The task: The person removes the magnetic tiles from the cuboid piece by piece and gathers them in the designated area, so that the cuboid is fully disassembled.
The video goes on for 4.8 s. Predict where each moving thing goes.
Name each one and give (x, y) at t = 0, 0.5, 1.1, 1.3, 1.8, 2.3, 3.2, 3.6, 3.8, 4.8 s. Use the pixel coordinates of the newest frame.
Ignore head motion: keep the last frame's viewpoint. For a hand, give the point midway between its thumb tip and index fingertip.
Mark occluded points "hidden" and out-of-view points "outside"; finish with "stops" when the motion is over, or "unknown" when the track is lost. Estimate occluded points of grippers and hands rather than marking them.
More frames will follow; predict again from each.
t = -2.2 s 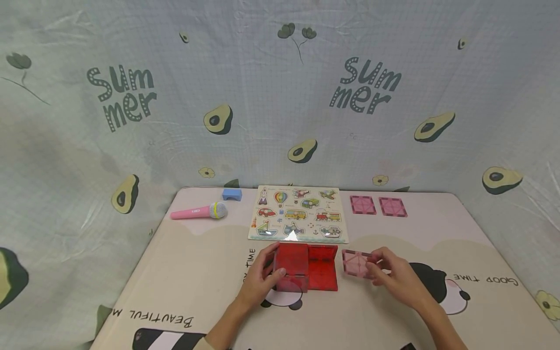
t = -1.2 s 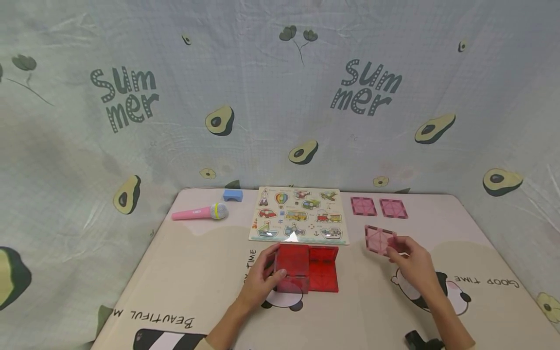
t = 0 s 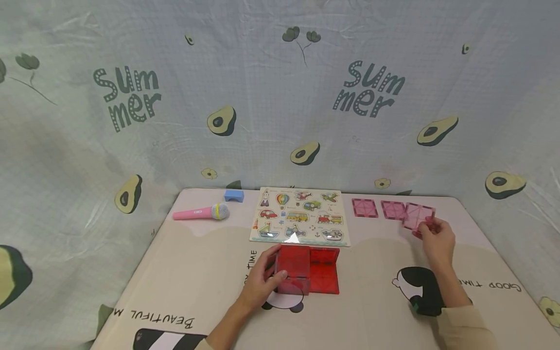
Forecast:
pink square magnetic tile: (418, 217) (427, 212) (429, 213) (427, 213) (426, 211) (422, 209) stops
right hand: (421, 221) (432, 216) (438, 215) (437, 216) (429, 219) (425, 217) (431, 204) (429, 200) (427, 197) (399, 196)

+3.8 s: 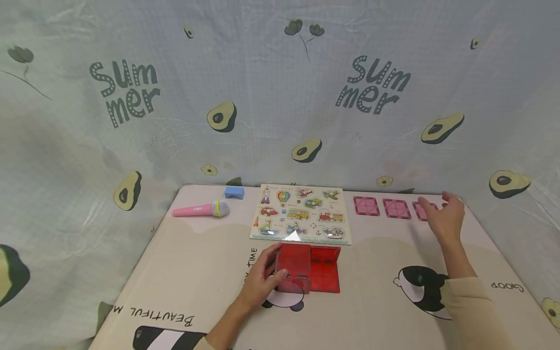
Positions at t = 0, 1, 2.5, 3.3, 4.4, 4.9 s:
right hand: (431, 196) (402, 195) (344, 228) (326, 245) (326, 251) (326, 251)

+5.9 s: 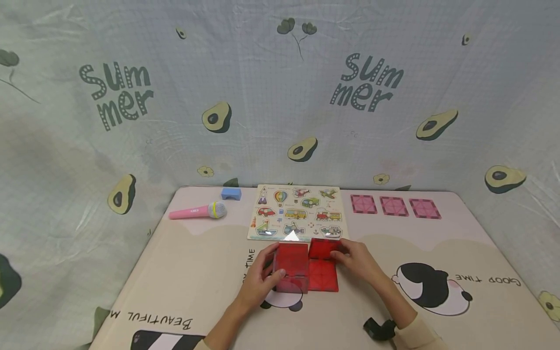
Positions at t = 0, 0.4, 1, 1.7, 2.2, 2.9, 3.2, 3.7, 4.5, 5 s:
red square magnetic tile: (325, 249) (326, 244) (328, 238) (334, 233) (343, 227) (358, 223) (362, 224) (368, 227) stops
right hand: (327, 247) (329, 246) (331, 242) (338, 236) (349, 229) (365, 221) (370, 220) (375, 221) (376, 230) (374, 231)

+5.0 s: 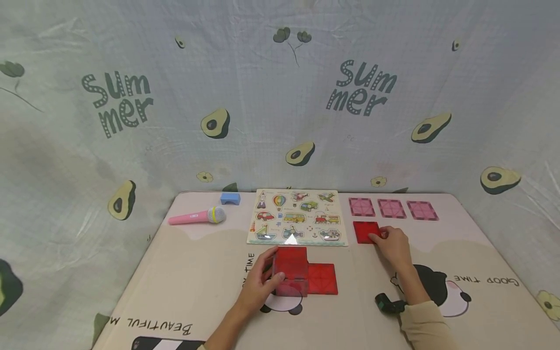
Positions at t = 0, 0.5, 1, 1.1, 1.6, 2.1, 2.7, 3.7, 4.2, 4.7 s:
right hand: (372, 234) (374, 233) (375, 228) (374, 227) (371, 223) (366, 222) (356, 221) (330, 238) (320, 252) (317, 260)

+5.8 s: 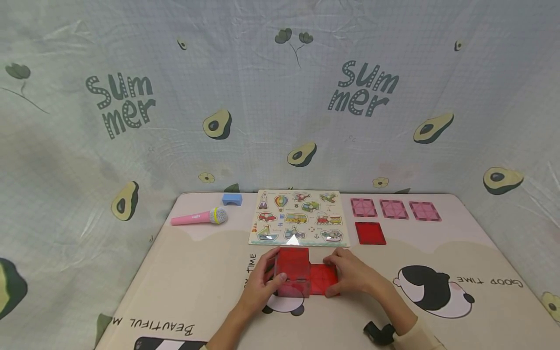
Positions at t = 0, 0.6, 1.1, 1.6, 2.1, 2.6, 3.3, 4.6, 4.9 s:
red square magnetic tile: (324, 279) (324, 279) (326, 276) (327, 276) (328, 275) (338, 256) (354, 236) (385, 221) (393, 220)
right hand: (320, 279) (320, 280) (323, 274) (324, 275) (327, 276) (336, 258) (353, 235) (385, 221) (392, 222)

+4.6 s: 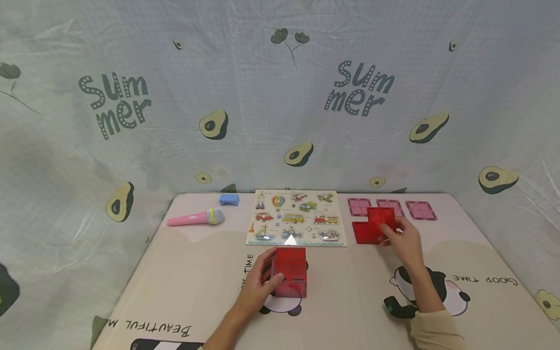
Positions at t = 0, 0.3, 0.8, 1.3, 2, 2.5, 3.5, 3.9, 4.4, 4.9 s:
red square magnetic tile: (382, 221) (390, 220) (400, 224) (398, 228) stops
right hand: (382, 221) (389, 222) (402, 225) (405, 228) (405, 232) (405, 235) (407, 233) (404, 225) (395, 217) (376, 216)

